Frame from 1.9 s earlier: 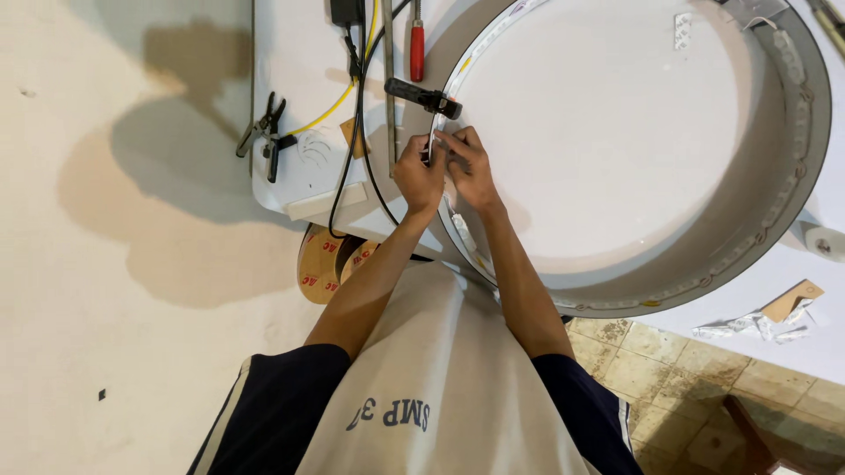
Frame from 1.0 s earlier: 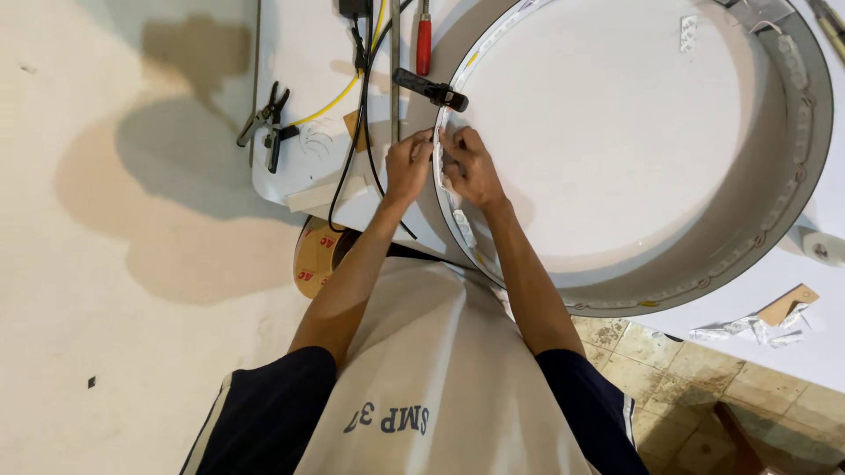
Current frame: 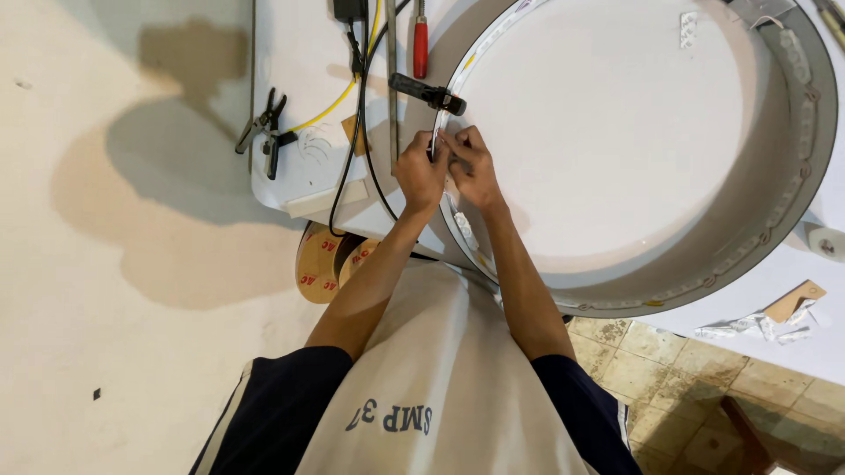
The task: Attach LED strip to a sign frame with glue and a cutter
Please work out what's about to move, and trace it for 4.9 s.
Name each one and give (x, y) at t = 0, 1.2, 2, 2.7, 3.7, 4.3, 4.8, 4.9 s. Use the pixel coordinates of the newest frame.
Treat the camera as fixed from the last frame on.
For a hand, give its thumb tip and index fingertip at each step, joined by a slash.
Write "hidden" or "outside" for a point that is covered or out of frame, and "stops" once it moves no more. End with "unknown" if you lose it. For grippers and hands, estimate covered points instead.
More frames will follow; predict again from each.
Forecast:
left hand: (438, 140)/(436, 142) (440, 143)/(441, 131) (441, 142)/(439, 118) (466, 58)/(469, 35) (466, 60)/(475, 37) (468, 56)/(472, 42) stops
right hand: (454, 162)/(440, 131) (436, 138)/(439, 127) (442, 132)/(445, 125) (472, 80)/(470, 50) (488, 79)/(476, 42) (486, 81)/(476, 40) (488, 74)/(477, 40) (488, 73)/(477, 41)

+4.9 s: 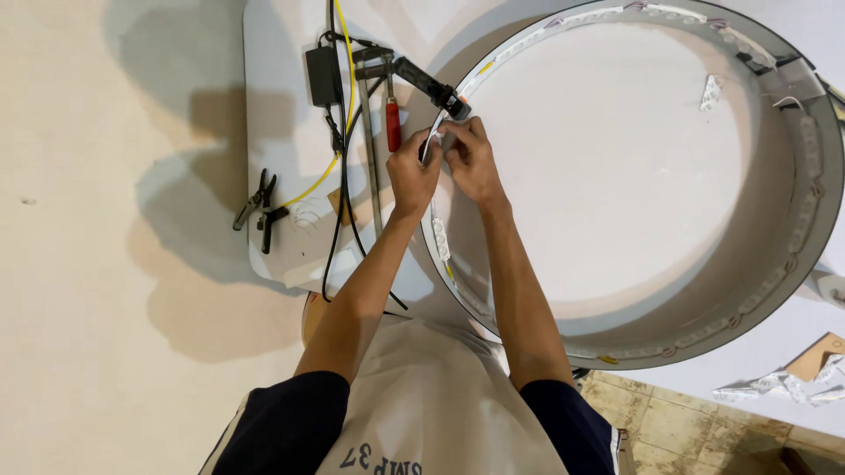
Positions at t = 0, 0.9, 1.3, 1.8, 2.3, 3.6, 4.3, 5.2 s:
black spring clamp with orange tips: (433, 88) (433, 88) (433, 88) (433, 88) (433, 88) (605, 143) (649, 192) (649, 192)
left hand: (431, 139)/(435, 131) (433, 138)/(434, 130) (433, 137)/(433, 130) (436, 135)/(436, 133) (435, 145)/(436, 137) (430, 139)/(432, 136) (436, 140)/(437, 135) (431, 156)/(434, 135)
right hand: (452, 151)/(437, 126) (450, 162)/(436, 130) (460, 162)/(446, 135) (446, 167)/(447, 175) (407, 140)/(425, 72) (581, 126)/(619, 102) (451, 185)/(443, 149) (445, 186)/(435, 139)

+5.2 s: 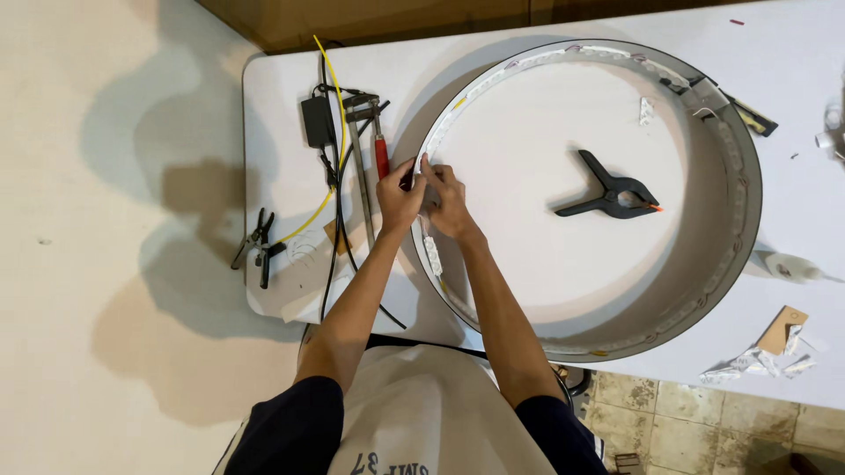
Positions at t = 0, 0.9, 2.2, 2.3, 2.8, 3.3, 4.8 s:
small white glue bottle: (790, 268) (790, 268) (790, 268) (790, 268) (790, 268) (790, 268) (487, 168)
left hand: (419, 174)/(420, 156) (420, 162)/(425, 160) (421, 163)/(422, 156) (422, 164)/(423, 156) (424, 164)/(430, 164) (426, 164)/(431, 172) (424, 165)/(425, 160)
right hand: (433, 203)/(420, 161) (446, 197)/(424, 156) (442, 197)/(424, 158) (443, 197)/(426, 157) (563, 324)/(543, 316) (778, 293)/outside (485, 173)/(478, 167)

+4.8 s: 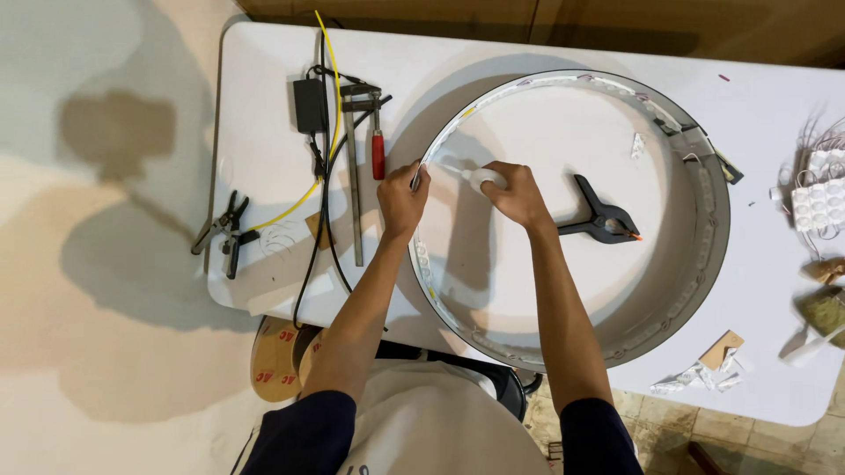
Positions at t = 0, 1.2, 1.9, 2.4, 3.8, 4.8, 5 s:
small white glue bottle: (485, 178) (481, 172) (479, 175) (478, 172) (597, 374) stops
right hand: (486, 185)/(479, 177) (482, 180)/(478, 174) (480, 184)/(476, 178) (480, 183)/(475, 175) (582, 382)/(586, 368) stops

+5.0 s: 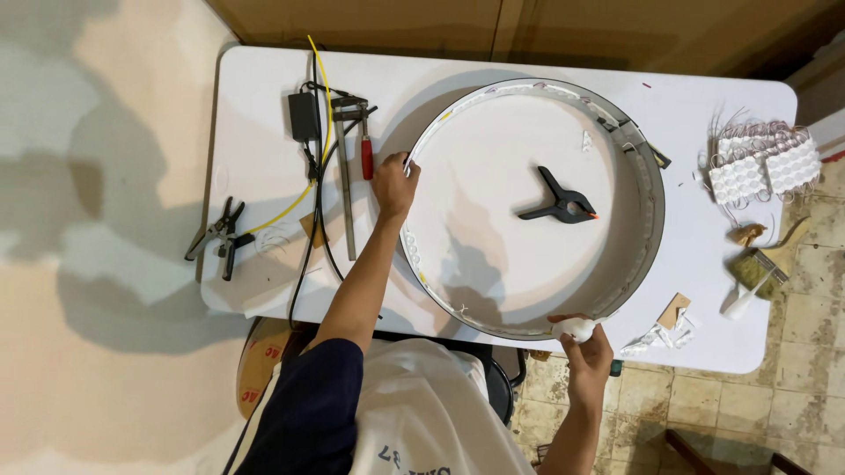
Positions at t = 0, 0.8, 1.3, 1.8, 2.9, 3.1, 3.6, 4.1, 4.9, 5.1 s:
small white glue bottle: (576, 329) (571, 320) (537, 280) (518, 245) (466, 168) (463, 168) (460, 163) stops
right hand: (563, 333)/(565, 320) (559, 325)/(564, 311) (526, 286)/(527, 270) (509, 254)/(506, 240) (472, 180)/(470, 170) (470, 179)/(468, 167) (467, 175)/(467, 163) stops

